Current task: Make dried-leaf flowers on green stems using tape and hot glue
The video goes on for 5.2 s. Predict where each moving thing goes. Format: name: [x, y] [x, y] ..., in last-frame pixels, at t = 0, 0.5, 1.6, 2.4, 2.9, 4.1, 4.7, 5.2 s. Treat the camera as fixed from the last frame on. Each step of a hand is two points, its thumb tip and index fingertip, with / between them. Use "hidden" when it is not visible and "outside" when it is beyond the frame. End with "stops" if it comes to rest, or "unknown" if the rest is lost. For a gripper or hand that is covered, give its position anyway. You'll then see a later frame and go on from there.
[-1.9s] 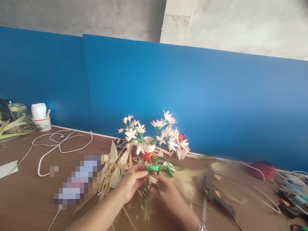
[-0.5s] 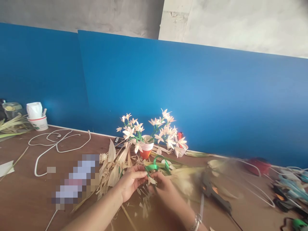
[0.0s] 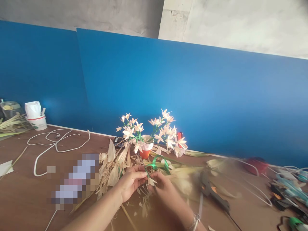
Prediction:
green ribbon tape: [153, 166] [152, 164] [150, 158] stops
left hand: [148, 175]/[145, 171] [146, 171]/[146, 167] [148, 165]/[145, 172] [146, 165]/[148, 170] [148, 169]/[145, 173] [148, 170]/[145, 177] [147, 174]/[150, 177] [151, 181]/[154, 179]
right hand: [149, 187]/[150, 180] [159, 185]/[160, 180] [154, 171]/[154, 180] [148, 179]/[152, 183] [146, 176]/[146, 179] [146, 179]/[145, 181] [150, 174]/[149, 165] [129, 167]/[134, 177]

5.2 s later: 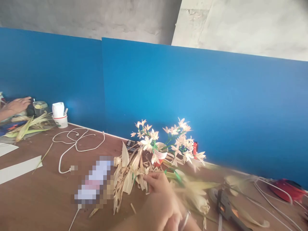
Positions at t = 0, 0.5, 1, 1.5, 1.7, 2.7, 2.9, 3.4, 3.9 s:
small dried-leaf flower on stem: hidden hidden hidden hidden hidden [157, 178] [154, 173] [151, 169] [151, 168]
left hand: [169, 197]/[171, 194] [159, 177]/[162, 179] [151, 170]/[150, 179] [154, 186]/[159, 184] [150, 183]/[157, 179] [163, 184]/[162, 185] [158, 176]/[158, 178] [155, 172]/[154, 177] [153, 170]/[153, 173]
right hand: [144, 176]/[149, 187] [152, 178]/[152, 188] [179, 187]/[177, 194] [172, 193]/[174, 196] [174, 193]/[174, 195] [161, 186]/[162, 191] [162, 191]/[158, 191] [158, 191]/[156, 194] [169, 192]/[162, 191]

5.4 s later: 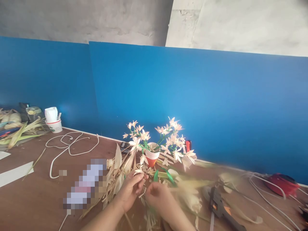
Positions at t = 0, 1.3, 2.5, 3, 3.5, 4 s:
small dried-leaf flower on stem: [140, 171] [146, 173] stops
right hand: [148, 197]/[148, 198] [153, 190]/[150, 190] [147, 188]/[147, 189] [145, 187]/[146, 190] [145, 187]/[146, 191] [146, 183]/[147, 189]

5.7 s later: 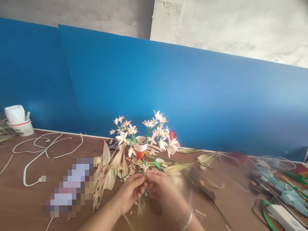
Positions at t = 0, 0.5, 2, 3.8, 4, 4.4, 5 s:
green ribbon tape: [145, 166] [144, 168] [143, 172] stops
black hot glue gun: [200, 185] [200, 185] [198, 181] [158, 181] [158, 181] [157, 182] [159, 177]
right hand: [147, 174]/[146, 177] [146, 174]/[147, 179] [200, 185]/[200, 179] [152, 181]/[154, 193] stops

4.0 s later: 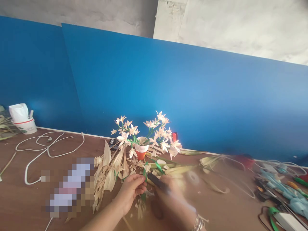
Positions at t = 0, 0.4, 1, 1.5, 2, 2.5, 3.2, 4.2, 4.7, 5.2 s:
small dried-leaf flower on stem: [147, 168] [147, 168] [143, 166] [160, 193] [156, 186] [144, 166] [146, 169] stops
black hot glue gun: [159, 184] [159, 184] [160, 179] [161, 176] [160, 174] [167, 177] [157, 184] [158, 185] [157, 185] [161, 184]
left hand: [147, 177]/[145, 181] [147, 177]/[145, 180] [144, 174]/[144, 177] [158, 203]/[156, 205] [154, 198]/[151, 201] [143, 173]/[141, 176] [145, 175]/[143, 180] stops

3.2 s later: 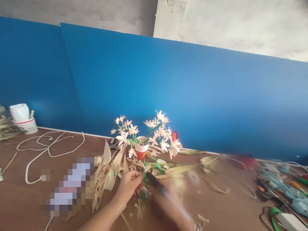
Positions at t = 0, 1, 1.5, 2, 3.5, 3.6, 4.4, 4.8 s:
small dried-leaf flower on stem: [146, 168] [146, 168] [147, 168] [145, 168] [137, 161] [138, 160] [141, 164] [138, 163]
green ribbon tape: [144, 176] [145, 176] [145, 176] [146, 175] [144, 166] [144, 167] [145, 169] [142, 168]
black hot glue gun: [157, 184] [157, 184] [156, 185] [160, 183] [200, 187] stops
left hand: [145, 175]/[143, 179] [145, 174]/[143, 180] [145, 174]/[143, 180] [145, 173]/[143, 178] [138, 167]/[138, 166] [137, 167]/[138, 165] [141, 171]/[141, 173] [139, 169]/[139, 169]
right hand: [151, 187]/[152, 190] [153, 188]/[153, 193] [154, 189]/[155, 195] [157, 188]/[158, 190] [154, 165]/[153, 171] [153, 166]/[152, 173] [151, 175]/[145, 171] [149, 170]/[143, 171]

